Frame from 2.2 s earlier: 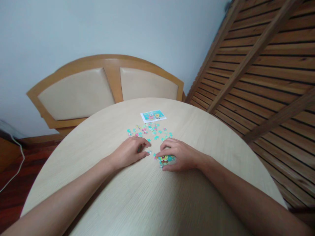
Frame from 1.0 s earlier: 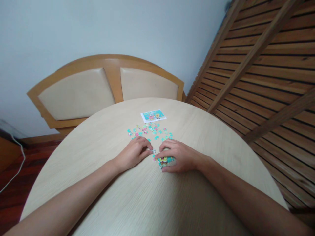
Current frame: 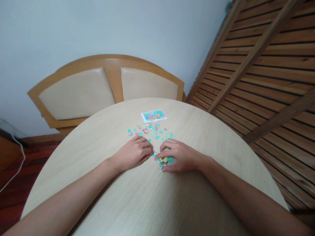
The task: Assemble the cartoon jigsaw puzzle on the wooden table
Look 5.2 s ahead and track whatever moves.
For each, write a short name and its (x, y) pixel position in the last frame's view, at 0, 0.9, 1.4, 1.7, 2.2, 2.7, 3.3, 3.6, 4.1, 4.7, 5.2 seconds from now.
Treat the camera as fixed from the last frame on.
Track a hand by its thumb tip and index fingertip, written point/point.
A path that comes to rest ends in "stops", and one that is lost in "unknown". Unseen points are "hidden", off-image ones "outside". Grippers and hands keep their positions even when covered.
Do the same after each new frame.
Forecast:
left hand: (152, 155)/(152, 156) (143, 143)/(147, 136) (149, 145)/(152, 139) (147, 141)/(148, 138) (148, 142)/(149, 136) (152, 147)/(157, 143) (152, 149)/(153, 149) (151, 147)/(153, 148) (152, 148)/(153, 149) (155, 161)/(156, 158) (149, 147)/(149, 149)
right hand: (163, 171)/(156, 159) (162, 154)/(158, 145) (163, 145)/(160, 138) (162, 145)/(158, 139) (152, 140)/(151, 131) (161, 156)/(154, 147) (162, 157)/(155, 150) (161, 148)/(156, 149) (162, 148)/(161, 145) (158, 146)/(156, 148) (161, 149)/(158, 146)

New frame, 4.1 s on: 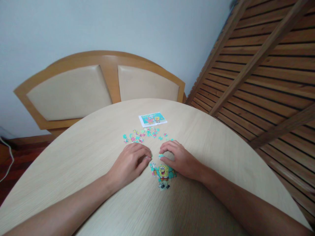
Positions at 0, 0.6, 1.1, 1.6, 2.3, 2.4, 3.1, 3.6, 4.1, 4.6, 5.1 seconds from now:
turquoise puzzle piece: (161, 156) (156, 160) (157, 154) (157, 154) (157, 154) (157, 154) (157, 154) (157, 154) (157, 154) (160, 158) (156, 161)
turquoise and white puzzle piece: hidden (150, 156) (148, 155) (149, 156) (148, 158) (149, 160) (150, 162) (153, 164) hidden hidden hidden
left hand: (150, 158)/(151, 160) (153, 176)/(154, 172) (147, 158)/(147, 160) (146, 157)/(152, 156) (147, 158)/(153, 156) (146, 158)/(152, 158) (151, 162)/(154, 162) (152, 163)/(153, 164) (151, 176)/(150, 169) (153, 175)/(154, 169) (153, 175)/(154, 170)
right hand: (161, 158)/(160, 155) (156, 156)/(155, 158) (160, 160)/(157, 156) (157, 164)/(153, 157) (155, 173)/(153, 169) (155, 174)/(153, 170) (154, 179)/(153, 173) (154, 179)/(153, 172) (161, 157)/(155, 151) (161, 159)/(161, 157) (159, 161)/(159, 161)

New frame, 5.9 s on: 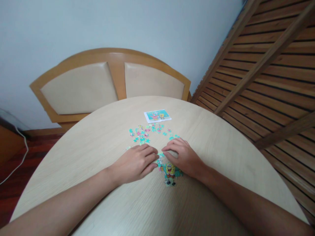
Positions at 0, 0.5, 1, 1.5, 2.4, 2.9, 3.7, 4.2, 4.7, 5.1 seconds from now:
blue and pink patterned puzzle piece: hidden hidden hidden hidden hidden (162, 147) (170, 150) (166, 154) (163, 155) (161, 156)
left hand: (158, 166)/(159, 160) (143, 144)/(145, 138) (140, 141)/(141, 135) (145, 140)/(145, 134) (159, 145)/(161, 136) (155, 154)/(164, 147) (155, 167)/(161, 165) (157, 162)/(161, 162) (161, 156)/(161, 155) (160, 154)/(162, 156)
right hand: (165, 152)/(162, 152) (176, 140)/(172, 139) (176, 140)/(173, 139) (177, 139)/(172, 136) (175, 140)/(169, 136) (169, 149)/(161, 139) (170, 151)/(165, 141) (166, 153)/(166, 146) (164, 154)/(161, 150) (164, 158)/(162, 156)

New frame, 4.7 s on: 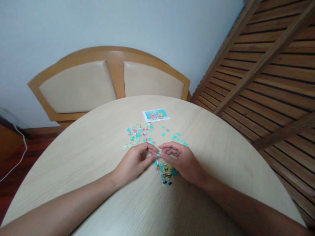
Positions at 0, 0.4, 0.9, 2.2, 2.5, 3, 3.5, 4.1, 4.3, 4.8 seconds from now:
left hand: (157, 155)/(158, 154) (156, 153)/(158, 155) (157, 172)/(162, 175) (159, 175)/(162, 176) (162, 182)/(160, 178) (163, 183)/(160, 181) (163, 184)/(157, 181) (136, 136)/(139, 132) (137, 137)/(141, 134) (128, 136)/(132, 135)
right hand: (160, 154)/(158, 149) (161, 157)/(159, 155) (164, 175)/(161, 166) stops

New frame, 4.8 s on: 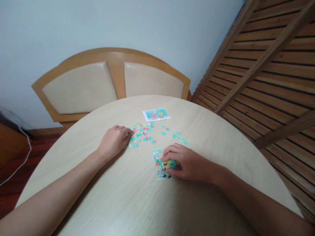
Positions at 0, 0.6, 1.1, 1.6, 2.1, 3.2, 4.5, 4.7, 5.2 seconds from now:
partly assembled SpongeBob puzzle: (166, 166) (166, 166) (166, 166) (166, 166) (166, 166) (166, 166) (166, 166) (166, 166) (171, 172)
turquoise puzzle piece with dark markings: hidden (131, 134) (147, 147) (153, 159) (158, 163) (161, 162) (164, 154) stops
left hand: (129, 136)/(133, 134) (130, 136)/(131, 136) (147, 144)/(146, 146) (153, 158)/(154, 160) (158, 165)/(159, 165) (158, 163)/(162, 167) (160, 166)/(160, 161) (158, 170)/(161, 161) (162, 177)/(167, 170)
right hand: (166, 171)/(162, 164) (166, 172)/(162, 164) (166, 172)/(163, 164) (164, 169)/(163, 163) (164, 169)/(163, 163) (164, 169)/(163, 163) (165, 154)/(166, 158) (166, 152)/(168, 154) (166, 155)/(164, 155)

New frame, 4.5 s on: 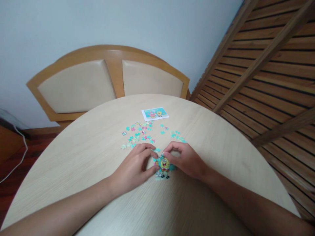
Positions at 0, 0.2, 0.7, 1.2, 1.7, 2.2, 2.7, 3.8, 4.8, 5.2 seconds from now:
partly assembled SpongeBob puzzle: (165, 165) (165, 165) (170, 171) (170, 172) (170, 172) (170, 172) (170, 172) (169, 166) (166, 160) (166, 161)
turquoise puzzle piece with dark markings: (162, 153) (164, 153) (163, 155) (162, 156) (162, 158) (161, 160) (161, 160) hidden hidden hidden
pink and blue puzzle piece: (124, 133) (124, 133) (124, 133) (124, 133) (124, 133) (124, 133) (124, 133) (127, 134) (155, 156) (156, 159)
left hand: (159, 166)/(159, 160) (157, 169)/(160, 160) (160, 177)/(166, 169) (161, 184)/(164, 171) (160, 183)/(163, 171) (161, 183)/(163, 171) (161, 177)/(164, 171) (124, 134)/(124, 136) (154, 158)/(156, 157) (156, 162)/(157, 160)
right hand: (164, 153)/(165, 157) (165, 151)/(167, 153) (165, 154)/(163, 155) (165, 156)/(163, 157) (164, 157)/(165, 158) (162, 161)/(164, 159) (163, 161)/(165, 160) (164, 156)/(164, 155) (158, 168)/(156, 155) (163, 177)/(159, 157)

